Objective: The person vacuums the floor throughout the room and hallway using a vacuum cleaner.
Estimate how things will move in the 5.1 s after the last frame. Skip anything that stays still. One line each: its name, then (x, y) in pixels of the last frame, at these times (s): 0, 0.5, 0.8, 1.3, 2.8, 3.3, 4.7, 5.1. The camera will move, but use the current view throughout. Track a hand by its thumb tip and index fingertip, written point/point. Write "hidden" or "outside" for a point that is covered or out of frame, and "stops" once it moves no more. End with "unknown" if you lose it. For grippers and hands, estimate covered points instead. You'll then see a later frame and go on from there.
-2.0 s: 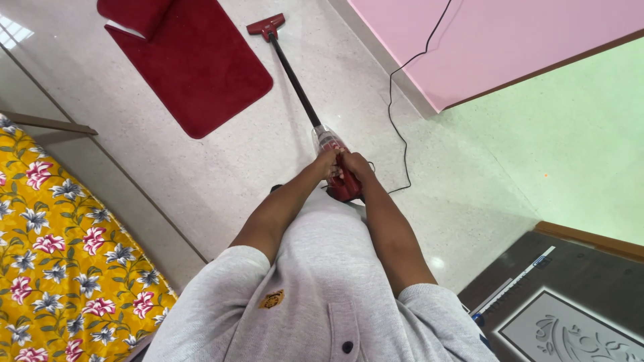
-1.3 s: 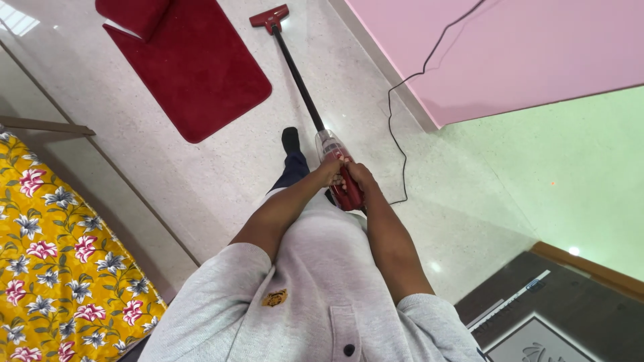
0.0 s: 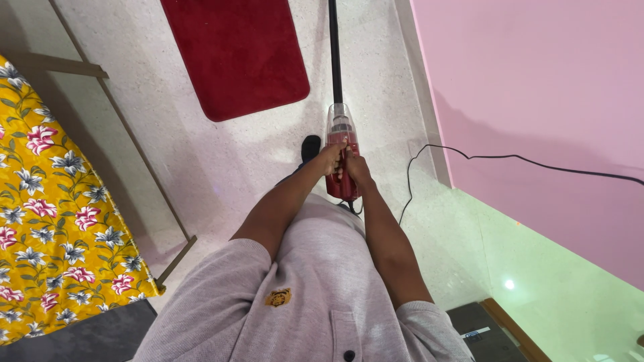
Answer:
red corded stick vacuum cleaner: (339, 117) (351, 152) (355, 184) (360, 219) (346, 172) (363, 221) (349, 145) (358, 178)
left hand: (346, 138)/(348, 152) (365, 169)/(365, 180) (373, 198)/(371, 202) (380, 231)/(379, 236) (366, 192)/(365, 195) (384, 240)/(383, 242) (363, 167)/(362, 177) (372, 194)/(369, 209)
right hand: (349, 146)/(339, 166) (361, 180)/(352, 197) (360, 219)/(358, 228) (363, 252)/(366, 257) (348, 207)/(350, 210) (367, 252)/(368, 255) (353, 183)/(351, 185) (357, 211)/(356, 211)

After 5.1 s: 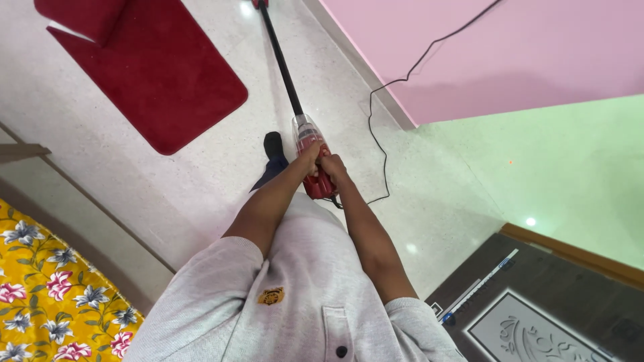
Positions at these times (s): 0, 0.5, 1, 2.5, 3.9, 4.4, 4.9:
red corded stick vacuum cleaner: (304, 127) (325, 173) (312, 181) (256, 130) (316, 155) (298, 114) (300, 110)
left hand: (324, 137)/(327, 151) (345, 183)/(346, 191) (329, 187)/(332, 196) (280, 138)/(284, 149) (337, 162)/(339, 174) (322, 123)/(325, 136) (324, 121)/(329, 137)
right hand: (317, 159)/(317, 162) (337, 201)/(339, 206) (318, 220)/(320, 213) (273, 153)/(276, 171) (331, 176)/(332, 193) (317, 135)/(314, 152) (320, 132)/(315, 149)

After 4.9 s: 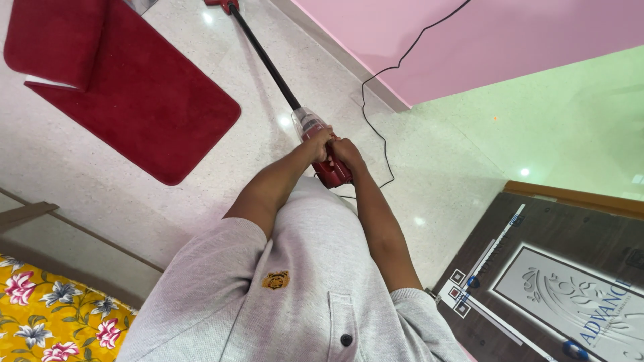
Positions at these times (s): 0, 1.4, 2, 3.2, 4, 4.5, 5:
red corded stick vacuum cleaner: (306, 120) (296, 196) (244, 193) (147, 116) (109, 129) (123, 207) (146, 262)
left hand: (330, 125)/(338, 140) (314, 210)/(315, 219) (250, 200)/(256, 210) (138, 121)/(144, 122) (108, 144)/(115, 163) (141, 239)/(137, 249) (148, 297)/(141, 303)
right hand: (331, 138)/(329, 155) (307, 225)/(299, 235) (243, 214)/(240, 215) (134, 130)/(139, 137) (93, 158)/(92, 167) (108, 245)/(92, 259) (127, 296)/(111, 304)

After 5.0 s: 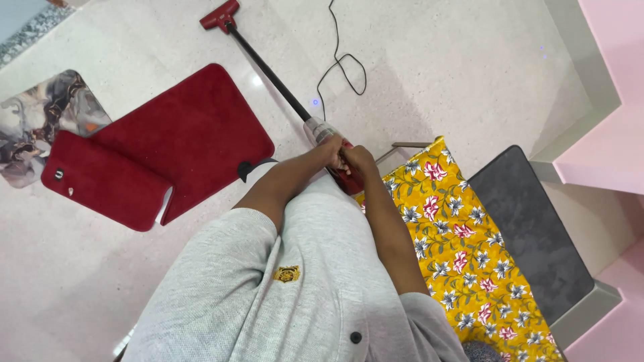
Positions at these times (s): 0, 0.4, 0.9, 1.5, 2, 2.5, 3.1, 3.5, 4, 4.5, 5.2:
red corded stick vacuum cleaner: (318, 129) (310, 108) (302, 69) (286, 8) outside outside outside outside (327, 38) (306, 83) (236, 120)
left hand: (350, 142)/(353, 150) (322, 116)/(335, 129) (316, 77)/(329, 92) (303, 24)/(320, 36) outside outside outside (340, 4)/(351, 23) (344, 62)/(356, 72) (321, 102)/(328, 115) (249, 138)/(261, 163)
right hand: (340, 145)/(342, 161) (326, 128)/(329, 144) (320, 82)/(324, 104) (306, 22)/(309, 45) outside/(350, 4) outside outside outside/(348, 11) (347, 53)/(346, 74) (320, 104)/(318, 125) (240, 148)/(234, 168)

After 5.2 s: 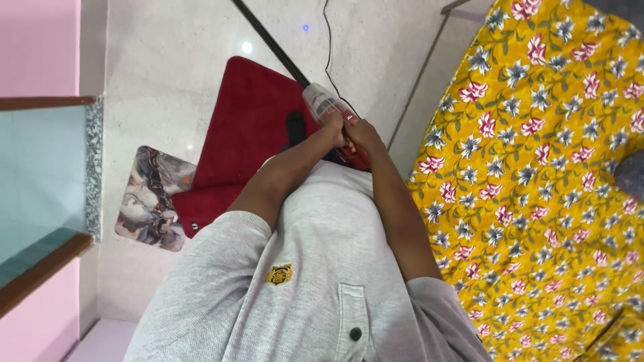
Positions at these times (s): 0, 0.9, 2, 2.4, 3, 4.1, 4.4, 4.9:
red corded stick vacuum cleaner: (318, 98) (331, 195) (226, 166) (237, 154) (297, 99) outside outside outside
left hand: (334, 106)/(357, 121) (337, 198)/(345, 212) (224, 171)/(228, 165) (236, 164)/(239, 157) (289, 111)/(287, 117) outside/(362, 1) outside outside
right hand: (343, 120)/(348, 141) (340, 221)/(333, 231) (216, 186)/(208, 183) (230, 174)/(223, 172) (286, 121)/(274, 118) outside/(347, 1) outside outside

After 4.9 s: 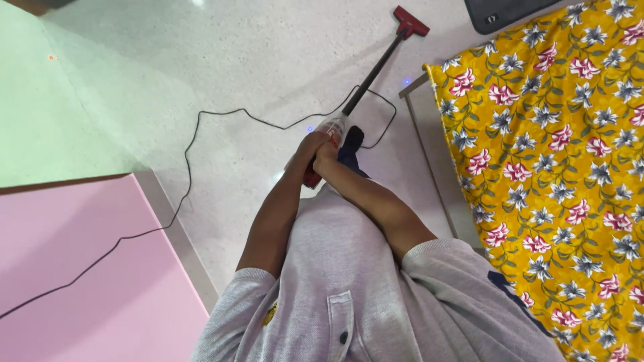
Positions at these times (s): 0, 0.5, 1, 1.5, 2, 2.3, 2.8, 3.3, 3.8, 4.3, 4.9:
red corded stick vacuum cleaner: (336, 124) (370, 50) (368, 2) outside outside outside outside outside outside (298, 38) (268, 36)
left hand: (332, 128)/(330, 136) (363, 56)/(357, 75) (362, 8)/(358, 25) outside outside outside outside outside outside/(325, 5) (301, 45)/(310, 53) (274, 20)/(283, 18)
right hand: (329, 127)/(324, 132) (360, 57)/(355, 66) (360, 13)/(352, 24) outside outside outside outside outside outside/(316, 13) (304, 56)/(307, 71) (277, 22)/(291, 31)

